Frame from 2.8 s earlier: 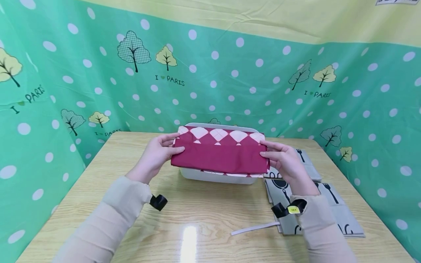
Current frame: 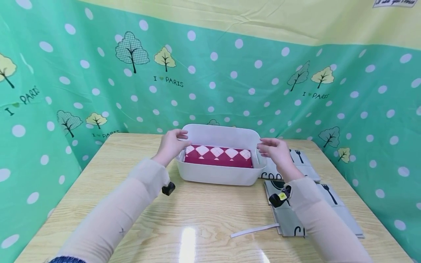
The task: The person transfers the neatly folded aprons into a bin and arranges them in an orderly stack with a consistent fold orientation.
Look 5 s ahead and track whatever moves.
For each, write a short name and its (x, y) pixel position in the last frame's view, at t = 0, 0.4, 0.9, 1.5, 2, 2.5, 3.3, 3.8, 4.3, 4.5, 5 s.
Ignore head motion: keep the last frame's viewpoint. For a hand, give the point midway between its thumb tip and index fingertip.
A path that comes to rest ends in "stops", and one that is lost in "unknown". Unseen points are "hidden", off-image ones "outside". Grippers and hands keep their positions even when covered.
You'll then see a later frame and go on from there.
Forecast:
left hand: (186, 137) (188, 137) (192, 143) (198, 151) (206, 158) (213, 169) (223, 180) (228, 186) (236, 190) (238, 192) (244, 197)
right hand: (259, 142) (263, 144) (269, 151) (277, 159) (283, 165) (290, 172) (311, 184) (322, 188) (329, 191) (331, 192) (337, 194)

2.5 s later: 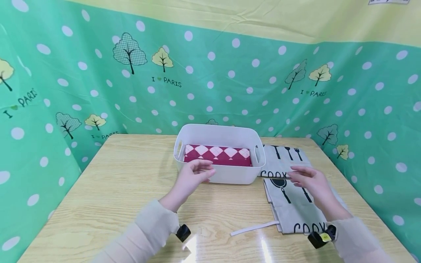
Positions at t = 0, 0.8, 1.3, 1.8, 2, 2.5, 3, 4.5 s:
left hand: (211, 168) (222, 179) (227, 185) (235, 189) (237, 191) (243, 196) (249, 199) (258, 205)
right hand: (289, 170) (309, 181) (321, 186) (328, 188) (330, 189) (336, 191) (337, 197) (328, 204)

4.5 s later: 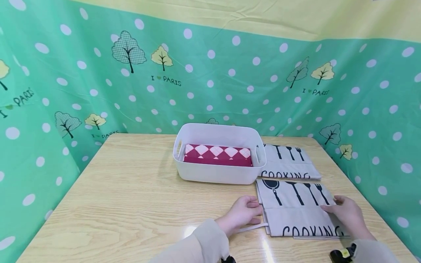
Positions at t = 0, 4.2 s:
grey folded apron with COOKING utensil print: (301, 208) (286, 218)
left hand: (259, 206) (245, 207)
right hand: (330, 205) (315, 209)

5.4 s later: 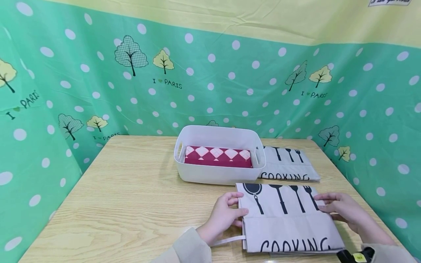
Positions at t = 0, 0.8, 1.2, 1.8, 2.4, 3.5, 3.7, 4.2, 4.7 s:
grey folded apron with COOKING utensil print: (287, 216) (287, 214) (287, 213) (287, 211) (285, 208) (274, 202) (270, 200) (261, 195) (252, 192)
left hand: (245, 205) (244, 202) (244, 200) (244, 198) (242, 195) (229, 186) (226, 184) (217, 177) (208, 175)
right hand: (315, 206) (316, 202) (316, 200) (317, 198) (316, 196) (307, 192) (304, 191) (294, 187) (287, 183)

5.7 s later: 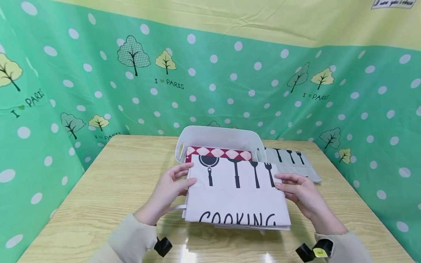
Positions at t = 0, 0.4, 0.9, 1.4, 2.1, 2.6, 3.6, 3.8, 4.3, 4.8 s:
grey folded apron with COOKING utensil print: (235, 190) (230, 187) (226, 182) (227, 174) (227, 166) (225, 159) (224, 146) (223, 144) stops
left hand: (191, 173) (185, 170) (181, 165) (182, 158) (182, 150) (182, 144) (183, 131) (183, 130) stops
right hand: (273, 181) (267, 177) (264, 174) (264, 164) (264, 157) (264, 150) (262, 138) (261, 135) (259, 132) (257, 133)

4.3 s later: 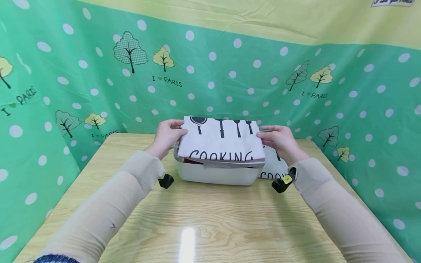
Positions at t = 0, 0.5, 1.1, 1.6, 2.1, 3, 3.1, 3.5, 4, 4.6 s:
grey folded apron with COOKING utensil print: (221, 140) (220, 141) (221, 145) (217, 154) stops
left hand: (182, 126) (183, 127) (184, 132) (184, 132) (187, 129) (189, 126) (190, 127) (191, 132) (196, 141) (203, 154)
right hand: (258, 130) (256, 132) (254, 138) (252, 139) (253, 136) (258, 136) (258, 136) (262, 142) (269, 147) (278, 155)

